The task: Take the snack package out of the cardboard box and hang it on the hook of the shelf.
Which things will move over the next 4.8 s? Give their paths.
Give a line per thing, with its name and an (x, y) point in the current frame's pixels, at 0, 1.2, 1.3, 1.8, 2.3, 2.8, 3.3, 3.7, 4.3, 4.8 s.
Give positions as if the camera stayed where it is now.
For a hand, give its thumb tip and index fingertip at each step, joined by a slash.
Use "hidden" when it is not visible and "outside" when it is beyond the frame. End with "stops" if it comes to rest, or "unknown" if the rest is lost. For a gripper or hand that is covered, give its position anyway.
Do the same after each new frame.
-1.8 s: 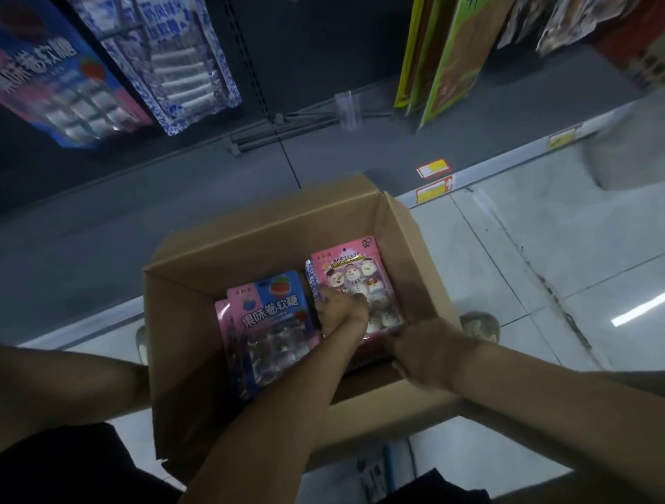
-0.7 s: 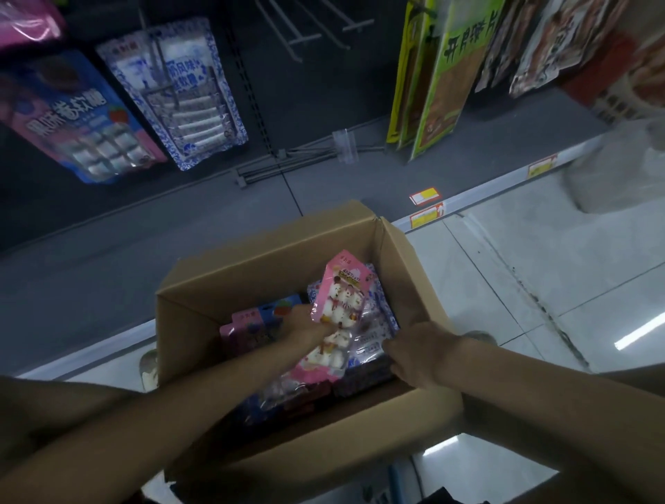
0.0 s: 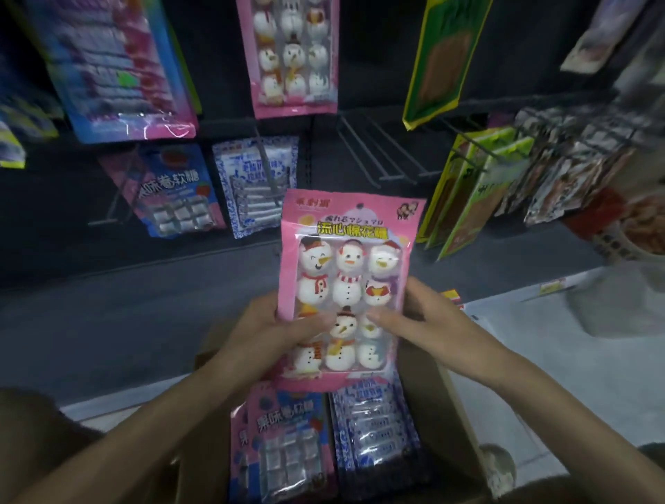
pink snowman marshmallow package: (345, 289) (393, 100) (396, 87) (368, 74) (352, 49) (345, 60) (342, 59) (347, 42) (334, 31) (318, 22)
left hand: (331, 321)/(332, 309) outside outside outside outside outside outside outside (289, 90)/outside (300, 79)/outside
right hand: (367, 309)/(366, 287) (404, 59)/(408, 40) (412, 41)/(414, 31) (393, 25)/(390, 19) outside outside outside outside/(385, 3) (356, 58)/(396, 14) (337, 36)/outside

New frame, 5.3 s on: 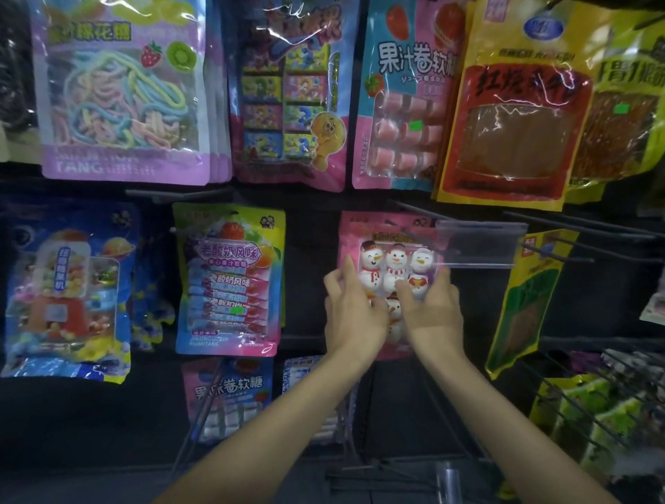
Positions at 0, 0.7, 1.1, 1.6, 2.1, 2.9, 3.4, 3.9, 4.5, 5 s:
pink snowman marshmallow package: (396, 286) (386, 279) (386, 276) (385, 272) (383, 274) (385, 280) (378, 283) stops
left hand: (385, 288)/(352, 249) (365, 284)/(340, 248) (366, 280)/(337, 254) (373, 257)/(357, 218) (374, 261)/(343, 227) (381, 287)/(351, 265) (376, 339)/(332, 312) (376, 497)/(347, 408) outside outside
right hand: (401, 280)/(434, 266) (391, 271)/(413, 268) (391, 266)/(429, 251) (380, 259)/(408, 228) (383, 262)/(411, 232) (388, 289)/(428, 258) (401, 312)/(447, 277) (405, 481)/(440, 364) outside outside

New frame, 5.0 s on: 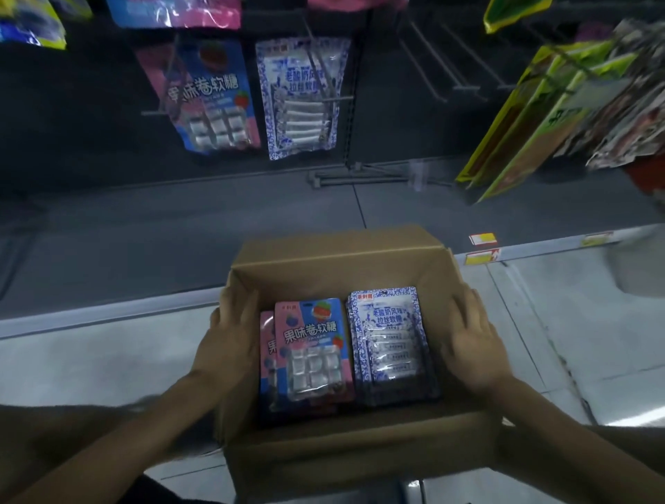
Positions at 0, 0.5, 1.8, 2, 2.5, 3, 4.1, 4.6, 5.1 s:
open cardboard box: (353, 364) (352, 366) (258, 371) (261, 366) (266, 363) (257, 384) (210, 301) stops
pink and blue fruit gummy package: (313, 353) (313, 353) (313, 353) (292, 351) (282, 356) (284, 286) (267, 241) (271, 234) (260, 215)
left hand: (265, 331)/(254, 292) (233, 336)/(224, 325) (159, 357)/(149, 348) (162, 355)/(149, 345) (165, 352)/(150, 342) (150, 311)/(141, 302) (147, 175)/(168, 180) (155, 165)/(172, 178) (143, 146)/(159, 166)
right hand: (452, 356)/(456, 314) (460, 319)/(466, 311) (322, 365)/(288, 333) (264, 369)/(270, 346) (251, 365)/(259, 357) (261, 310)/(263, 297) (235, 205)/(236, 202) (212, 166)/(221, 173) (210, 153)/(215, 154)

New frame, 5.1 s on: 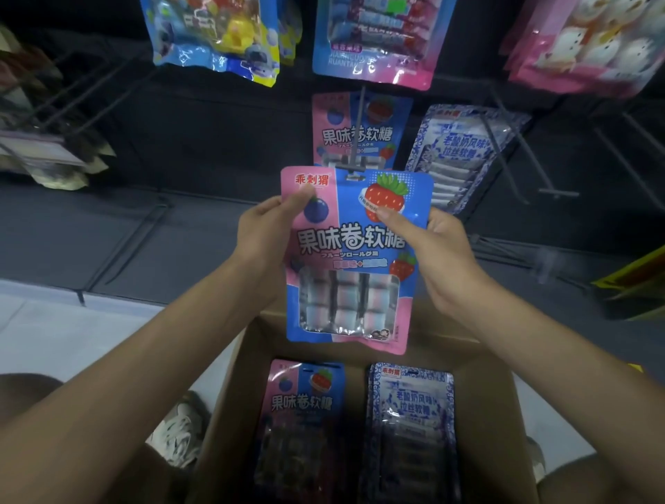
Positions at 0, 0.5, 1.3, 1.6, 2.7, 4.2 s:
pink and blue fruit gummy package: (352, 258) (352, 260) (350, 251) (350, 253) (355, 218) (349, 158)
left hand: (314, 190)/(313, 209) (314, 190)/(314, 203) (315, 183)/(315, 199) (312, 186)/(312, 203) (324, 247)/(307, 235) (318, 120)/(321, 165)
right hand: (379, 212)/(377, 212) (379, 208)/(377, 212) (381, 208)/(374, 214) (382, 212)/(374, 219) (374, 244)/(391, 234) (376, 127)/(384, 163)

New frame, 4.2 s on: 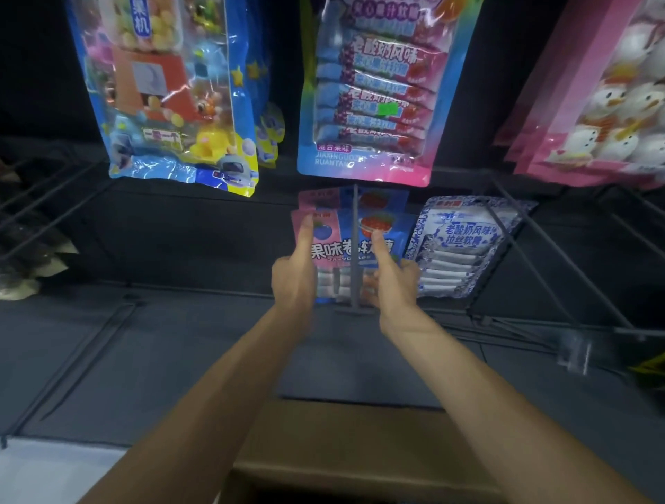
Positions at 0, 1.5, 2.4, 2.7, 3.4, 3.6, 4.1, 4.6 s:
pink and blue fruit gummy package: (344, 258) (350, 234) (349, 236) stops
left hand: (305, 218)/(311, 260) (326, 237)/(305, 211) (332, 245)/(308, 238) (335, 247)/(312, 229) (334, 252)/(309, 234) (336, 265)/(303, 245) (333, 366)/(315, 314) outside/(255, 502)
right hand: (373, 225)/(383, 256) (373, 237)/(388, 230) (368, 253)/(383, 251) (370, 250)/(397, 232) (358, 258)/(405, 232) (359, 271)/(408, 244) (358, 350)/(403, 289) outside/(336, 460)

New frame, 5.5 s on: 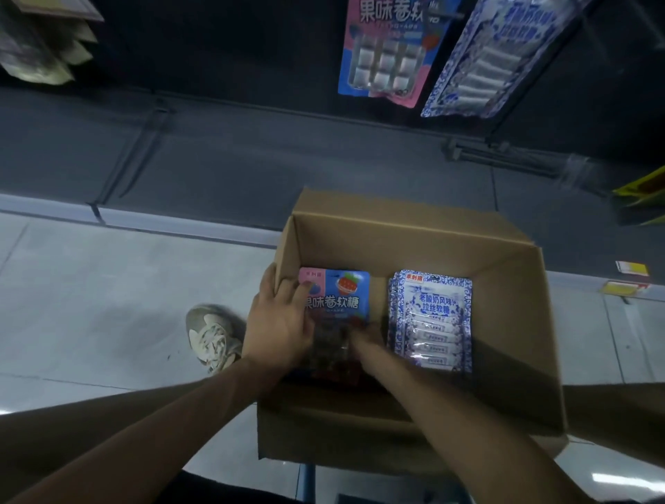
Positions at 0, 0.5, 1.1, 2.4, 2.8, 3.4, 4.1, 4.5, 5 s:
open cardboard box: (405, 338) (401, 339) (400, 341) (393, 313) stops
pink and blue fruit gummy package: (332, 324) (329, 303) (322, 293) (444, 213) (425, 208) (354, 204) (410, 167) (415, 140) (414, 126)
left hand: (309, 315)/(305, 284) (302, 318)/(302, 289) (300, 319)/(301, 292) (427, 219)/(423, 220) (414, 163)/(404, 193) (358, 155)/(381, 193) (385, 107)/(383, 123) (396, 59)/(387, 80) (399, 44)/(394, 58)
right hand: (352, 325)/(352, 327) (316, 317)/(340, 309) (336, 320)/(336, 320) (464, 230)/(458, 213) (527, 141)/(483, 163) (513, 112)/(455, 150) (461, 111)/(448, 113) (464, 67)/(457, 81) (465, 62)/(454, 70)

